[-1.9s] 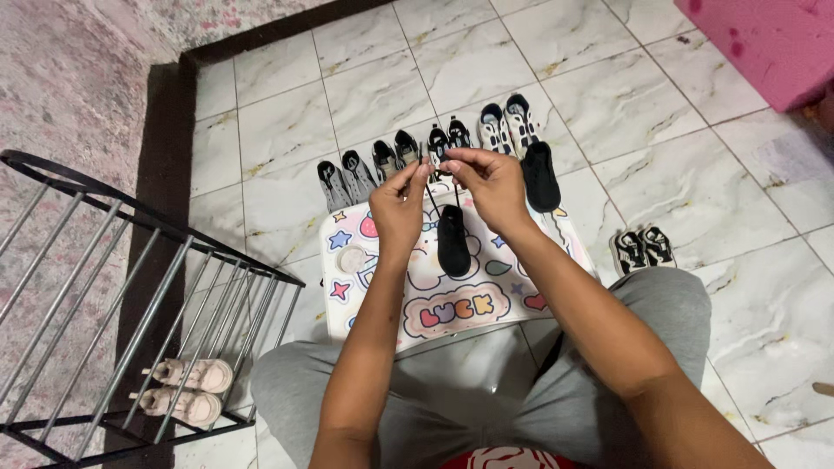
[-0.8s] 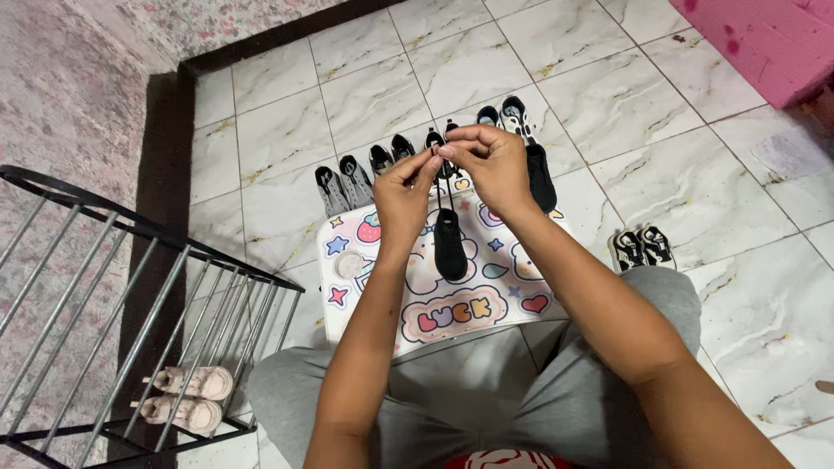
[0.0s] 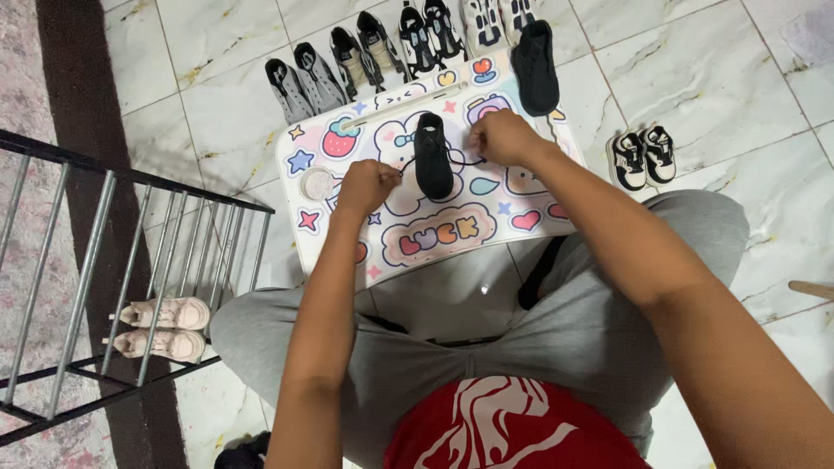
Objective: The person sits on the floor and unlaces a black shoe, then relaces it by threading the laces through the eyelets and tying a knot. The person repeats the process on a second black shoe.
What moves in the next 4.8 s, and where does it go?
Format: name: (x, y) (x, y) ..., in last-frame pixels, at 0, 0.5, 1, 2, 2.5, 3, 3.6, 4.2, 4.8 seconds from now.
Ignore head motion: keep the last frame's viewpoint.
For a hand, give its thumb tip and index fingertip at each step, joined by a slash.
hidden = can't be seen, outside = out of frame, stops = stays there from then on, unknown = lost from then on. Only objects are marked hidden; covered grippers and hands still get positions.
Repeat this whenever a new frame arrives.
black shoelace: (452, 160) (458, 158) (478, 157) (477, 143) (469, 150) (461, 147) (456, 144) (447, 145) (413, 169)
left hand: (398, 180)/(398, 176) (384, 171)/(383, 170) (438, 154)/(437, 150) (440, 158)/(430, 154) (411, 159)/(413, 152) (407, 161)/(406, 155) (416, 162)/(412, 158) (421, 167)/(422, 162) (425, 168)/(417, 155)
right hand: (483, 149)/(477, 146) (494, 143)/(493, 136) (451, 214)/(439, 181) (449, 213)/(438, 182) (448, 209)/(439, 182) (447, 215)/(438, 185) (443, 211)/(433, 183) stops

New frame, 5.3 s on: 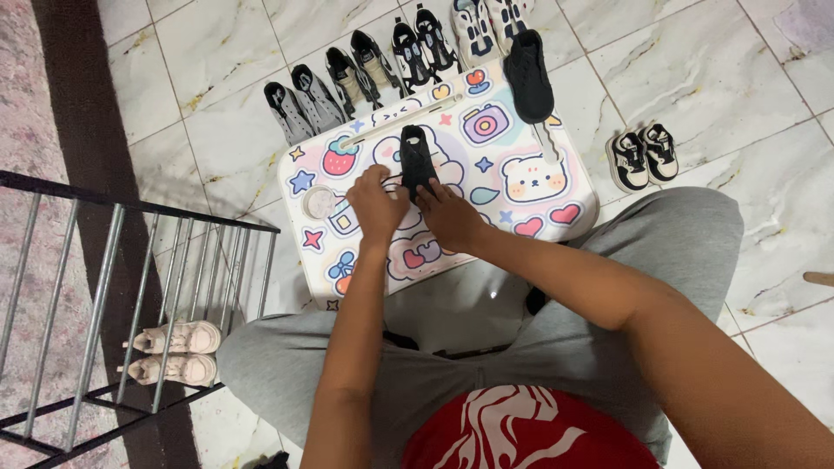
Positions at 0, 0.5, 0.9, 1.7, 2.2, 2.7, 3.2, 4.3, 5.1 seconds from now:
black shoelace: (395, 181) (390, 194) (363, 204) (359, 209) (356, 197) (364, 208) (367, 209) (368, 210) (375, 211)
left hand: (398, 186)/(387, 171) (365, 176)/(365, 173) (310, 194)/(314, 190) (295, 241)/(293, 232) (389, 211)/(382, 201) (427, 210)/(432, 186) stops
right hand: (437, 223)/(419, 194) (433, 221)/(419, 196) (423, 203)/(411, 183) (421, 206)/(416, 194) (423, 204)/(415, 193) (439, 197)/(431, 187) (430, 170)/(426, 163) (429, 171)/(435, 159) (424, 174)/(431, 163)

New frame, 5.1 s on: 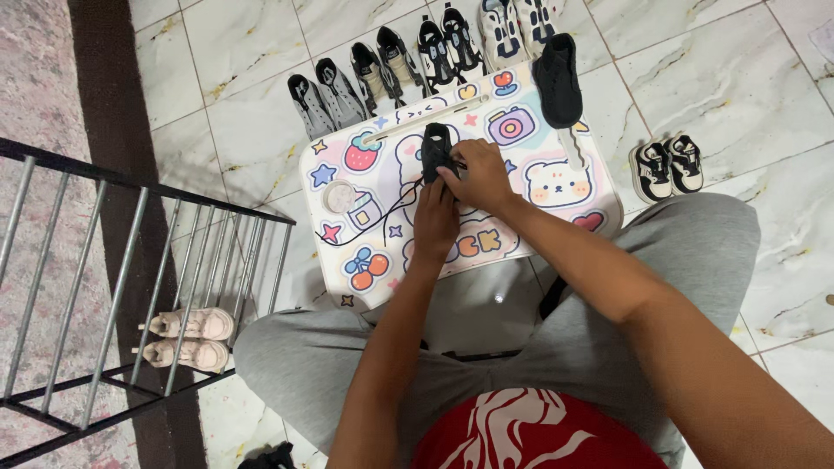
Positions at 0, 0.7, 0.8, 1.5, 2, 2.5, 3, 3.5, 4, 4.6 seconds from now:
black shoelace: (396, 205) (399, 204) (399, 204) (401, 199) (457, 164) (459, 163) (456, 166) (464, 164) (469, 173) (455, 179)
left hand: (453, 208)/(451, 181) (453, 205)/(452, 181) (453, 205)/(452, 182) (453, 206)/(452, 182) (450, 206)/(448, 184) (451, 207)/(451, 184) (450, 208)/(451, 183) (451, 207)/(451, 183) (453, 207)/(451, 187) (425, 188)/(431, 186)
right hand: (447, 170)/(455, 160) (461, 164)/(460, 153) (451, 170)/(453, 164) (459, 165)/(459, 156) (472, 166)/(472, 160) (462, 161)/(459, 159) (453, 170)/(453, 166) (457, 169)/(458, 152) (484, 158)/(484, 157) (455, 178)/(455, 173)

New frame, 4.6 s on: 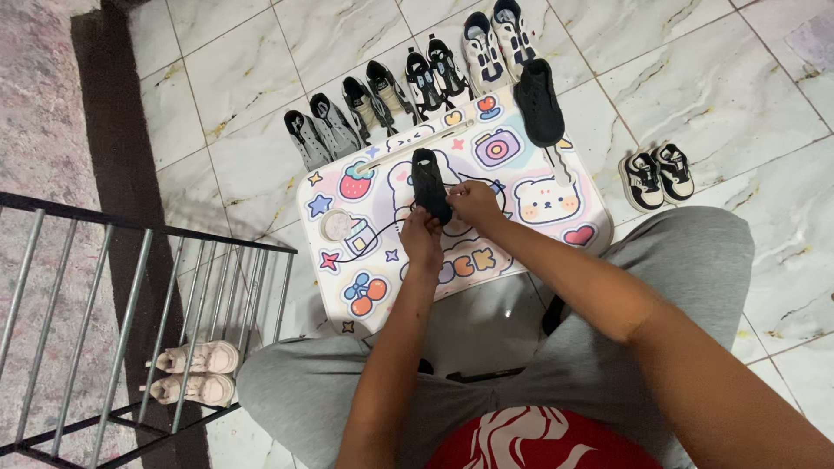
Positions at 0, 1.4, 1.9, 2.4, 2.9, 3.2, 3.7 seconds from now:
black shoe: (430, 186) (429, 208) (430, 222) (435, 222) (434, 221) (435, 221) (433, 211)
black shoelace: (448, 199) (405, 170) (406, 168) (414, 162) (413, 162) (412, 164) (423, 186)
left hand: (419, 209)/(425, 208) (398, 155)/(394, 153) (380, 136)/(378, 126) (393, 119)/(387, 103) (395, 116)/(392, 102) (393, 116)/(393, 103) (371, 134)/(386, 133)
right hand: (447, 199)/(448, 194) (405, 148)/(401, 143) (402, 129)/(397, 123) (408, 120)/(407, 118) (408, 127)/(410, 128) (407, 128)/(408, 128) (431, 120)/(425, 133)

